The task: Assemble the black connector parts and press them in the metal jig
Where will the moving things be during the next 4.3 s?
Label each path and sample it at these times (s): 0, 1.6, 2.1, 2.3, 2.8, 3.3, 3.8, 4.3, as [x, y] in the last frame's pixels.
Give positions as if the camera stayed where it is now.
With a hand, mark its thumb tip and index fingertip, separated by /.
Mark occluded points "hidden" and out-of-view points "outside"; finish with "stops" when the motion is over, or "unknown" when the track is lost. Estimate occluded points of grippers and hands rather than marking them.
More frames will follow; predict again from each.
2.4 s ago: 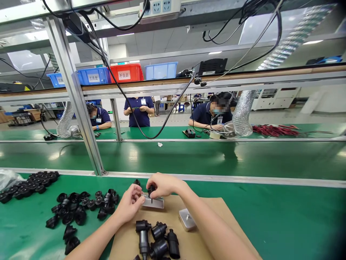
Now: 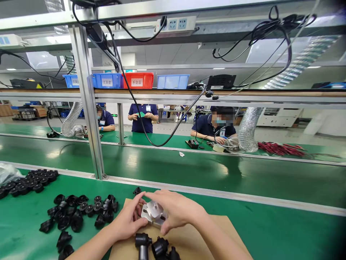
metal press block with pin: [155, 210] [152, 207] [153, 211] [152, 209] [153, 214] [158, 219] stops
right hand: [161, 228]/[145, 201] [157, 217]/[149, 209] [153, 222]/[158, 211] [153, 219]/[155, 207] [156, 226]/[158, 211] [160, 219]/[157, 214] [157, 221]/[150, 213] [162, 226]/[157, 214]

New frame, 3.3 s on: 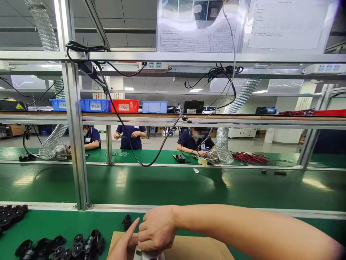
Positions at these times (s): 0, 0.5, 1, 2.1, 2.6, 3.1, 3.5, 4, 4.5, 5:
slotted metal jig base: [142, 254] [142, 254] [142, 255] [147, 257] [149, 253] [149, 253] [148, 258] [142, 243] stops
metal press block with pin: [151, 255] [150, 255] [150, 255] [176, 258] [180, 259] outside outside stops
black plastic connector: [127, 222] [127, 222] [127, 222] [127, 222] [130, 222] [133, 223] [143, 211] [147, 219] [144, 227] [142, 225]
left hand: outside/[141, 218] outside/[142, 218] outside/[144, 215] outside/[143, 227] unknown
right hand: [154, 254]/[150, 248] [150, 258]/[142, 249] outside/[150, 248] outside/[175, 246] [132, 227]/[129, 209] [130, 222]/[130, 221] [145, 206]/[142, 202] [149, 213]/[144, 213] [145, 225]/[139, 227] [142, 232]/[137, 224]

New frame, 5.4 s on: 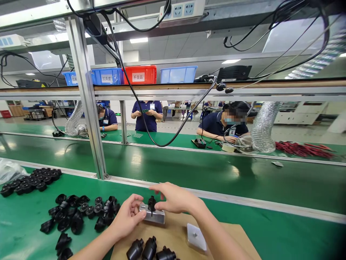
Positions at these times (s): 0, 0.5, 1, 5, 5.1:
slotted metal jig base: [152, 215] [154, 218] [157, 227] hidden [156, 227]
metal press block with pin: [197, 237] [191, 231] [163, 213] hidden hidden
left hand: [148, 212]/[144, 202] [147, 225]/[148, 206] [148, 231]/[152, 207] unknown
right hand: [159, 209]/[153, 197] [206, 250]/[192, 232] [174, 226]/[159, 212] [154, 233]/[154, 213] [158, 226]/[151, 217]

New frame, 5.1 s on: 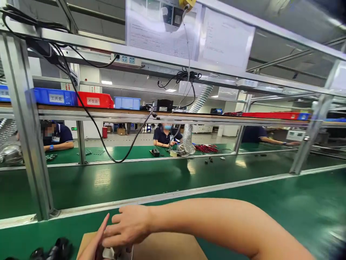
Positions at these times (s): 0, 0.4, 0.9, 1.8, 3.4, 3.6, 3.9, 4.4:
slotted metal jig base: [116, 254] [119, 254] [110, 252] [115, 253] [101, 248] stops
metal press block with pin: hidden [119, 249] [114, 246] [196, 245] stops
black plastic connector: hidden hidden hidden [120, 237] [140, 245] hidden hidden hidden
bunch of assembled black connectors: hidden outside outside outside hidden outside [148, 239] [148, 208]
left hand: [113, 257]/[108, 214] outside/[111, 216] [118, 259]/[112, 216] outside/[112, 219] unknown
right hand: [118, 252]/[111, 245] [124, 252]/[121, 248] outside/[119, 245] [117, 232]/[117, 236] unknown

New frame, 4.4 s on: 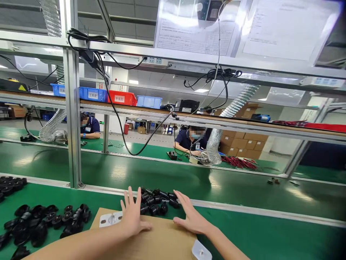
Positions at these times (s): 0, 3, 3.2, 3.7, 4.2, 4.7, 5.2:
slotted metal jig base: [111, 220] [111, 220] [111, 220] [128, 217] [134, 234] stops
bunch of assembled black connectors: [157, 201] [200, 190] stops
bunch of loose black connector parts: [43, 224] [52, 233] [50, 238] [66, 234] [84, 225] [78, 228] [77, 228]
black connector cap: hidden hidden hidden hidden hidden [109, 211] [123, 206]
left hand: [150, 227]/[141, 188] [23, 249]/[33, 232] outside/[38, 248] outside/[78, 240] [87, 235]/[91, 218] [39, 239]/[59, 210] [72, 221]/[83, 201]

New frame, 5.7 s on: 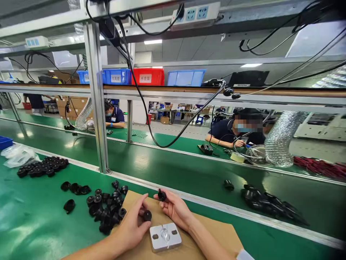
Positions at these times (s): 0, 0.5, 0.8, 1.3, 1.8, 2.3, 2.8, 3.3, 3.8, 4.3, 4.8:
black connector cap: [162, 195] [154, 201] [152, 202] [150, 204] [150, 205] [152, 208] [152, 209] [152, 211] [152, 208] [152, 204] [162, 196]
black connector housing: [147, 215] [145, 213] [144, 209] [143, 207] [143, 207] [144, 209] [145, 210] [145, 211] [144, 209] [145, 204] [159, 195]
left hand: [147, 225]/[149, 198] [149, 221]/[149, 212] [149, 217]/[151, 203] [146, 211]/[150, 199] [145, 211]/[147, 198] [146, 214]/[151, 201] [146, 216]/[150, 203] [147, 217]/[150, 205] [145, 214]/[149, 204] [141, 207]/[143, 193] [130, 195]/[135, 189]
right hand: [164, 191]/[160, 191] [155, 202]/[154, 198] [156, 207]/[150, 201] [154, 209]/[148, 203] [155, 211]/[147, 202] [157, 213]/[146, 205] [152, 216]/[147, 208] [153, 215]/[148, 209] [153, 215]/[147, 204] [151, 209]/[148, 200] [159, 197]/[160, 194]

